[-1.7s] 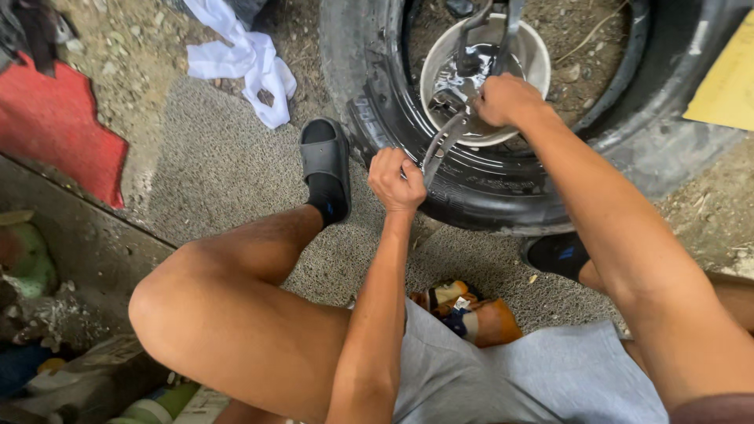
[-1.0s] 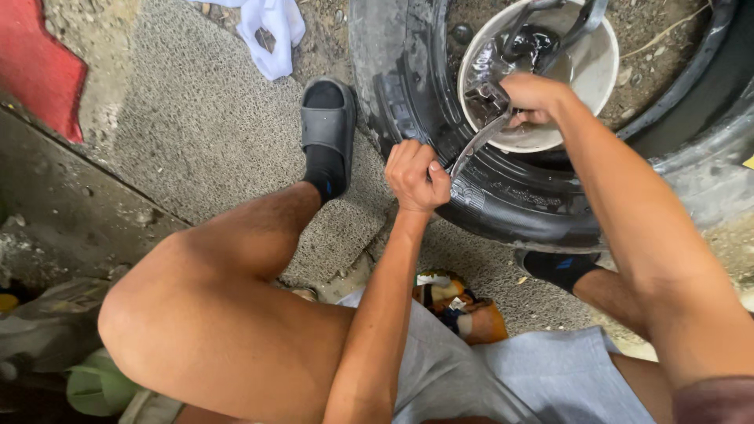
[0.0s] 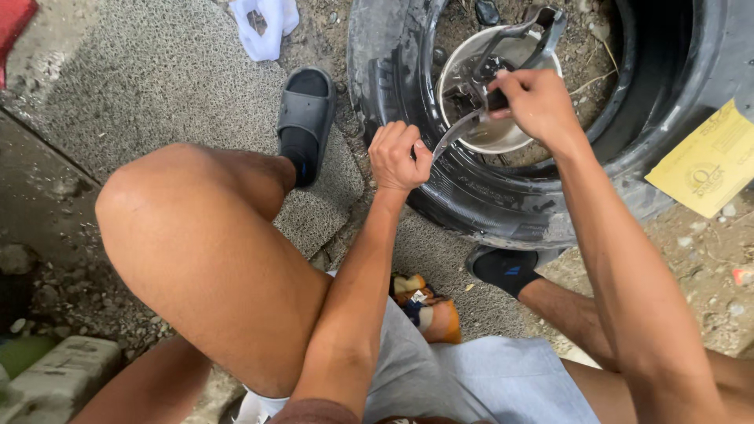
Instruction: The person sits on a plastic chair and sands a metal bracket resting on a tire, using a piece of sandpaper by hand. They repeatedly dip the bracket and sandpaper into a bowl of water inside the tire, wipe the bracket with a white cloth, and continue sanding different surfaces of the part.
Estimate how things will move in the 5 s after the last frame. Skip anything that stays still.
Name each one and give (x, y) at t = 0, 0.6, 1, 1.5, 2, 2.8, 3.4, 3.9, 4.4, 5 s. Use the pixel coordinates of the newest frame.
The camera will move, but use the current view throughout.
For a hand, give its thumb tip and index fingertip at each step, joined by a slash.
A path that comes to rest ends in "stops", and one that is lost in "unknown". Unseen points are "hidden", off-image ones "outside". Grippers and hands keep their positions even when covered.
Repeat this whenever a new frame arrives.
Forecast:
curved metal bracket: (451, 132) (436, 145) (443, 141) (439, 148) (440, 146) (443, 141) (448, 144) (454, 158) (450, 174) (446, 183)
small folded piece of yellow and black sandpaper: (497, 100) (471, 105) (454, 108) (452, 114) (451, 120) (458, 136) (487, 172) (475, 184) (462, 196) (492, 179)
left hand: (421, 143)/(414, 142) (420, 139)/(415, 142) (417, 136)/(415, 142) (417, 136)/(415, 141) (418, 137)/(415, 141) (419, 136)/(416, 140) (423, 133)/(418, 139) (429, 166)/(424, 177) (431, 184)/(424, 195) (446, 148)/(422, 120)
right hand: (498, 74)/(490, 89) (437, 151)/(435, 117) (461, 134)/(459, 95) (459, 159)/(448, 113) (470, 161)/(454, 109) (464, 153)/(464, 103) (488, 180)/(488, 153) (441, 207)/(446, 175) (458, 195)/(461, 184) (484, 165)/(479, 166)

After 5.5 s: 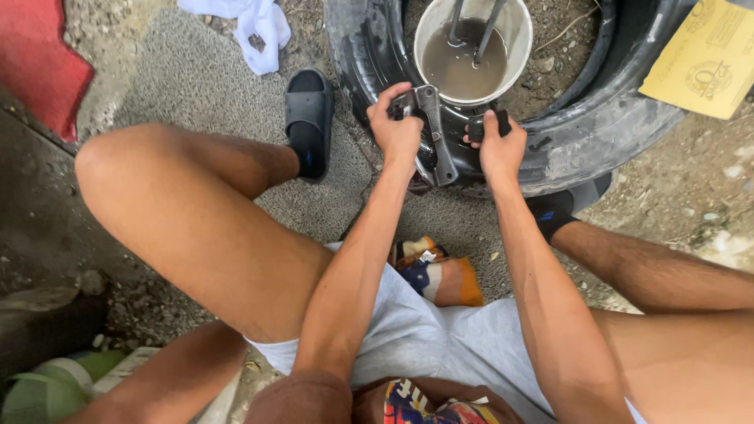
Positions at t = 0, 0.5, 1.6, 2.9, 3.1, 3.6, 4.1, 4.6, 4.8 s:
curved metal bracket: (436, 135) (430, 137) (432, 122) (431, 118) stops
small folded piece of yellow and black sandpaper: (487, 125) (493, 116) (530, 107) (461, 170) (465, 170) (464, 179) (462, 179) (489, 161) (482, 155)
left hand: (417, 126)/(409, 89) (407, 107)/(399, 87) (400, 67)/(411, 67) (407, 73)/(406, 80) (405, 74)/(405, 82) stops
right hand: (488, 104)/(476, 116) (501, 92)/(486, 105) (514, 114)/(511, 103) (454, 161)/(461, 155) (460, 160)/(472, 163) (460, 160)/(463, 181) (461, 162)/(464, 185) (485, 160)/(488, 162) (491, 158)/(490, 148)

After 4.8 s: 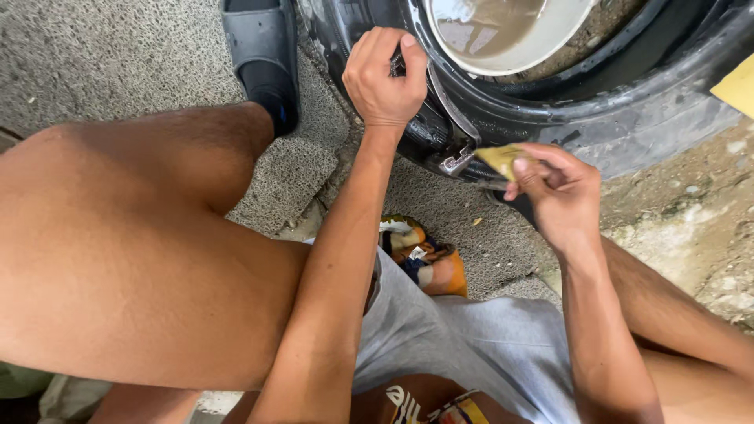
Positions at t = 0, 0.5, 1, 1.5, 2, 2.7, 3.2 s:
small folded piece of yellow and black sandpaper: (500, 160) (443, 169) (456, 162) (446, 170) (445, 171) (473, 126) (457, 138)
right hand: (510, 168)/(510, 151) (454, 169)/(473, 149) (461, 163)/(474, 155) (456, 168)/(475, 161) (456, 168)/(471, 169) (492, 125)/(501, 113) (471, 142)/(481, 132)

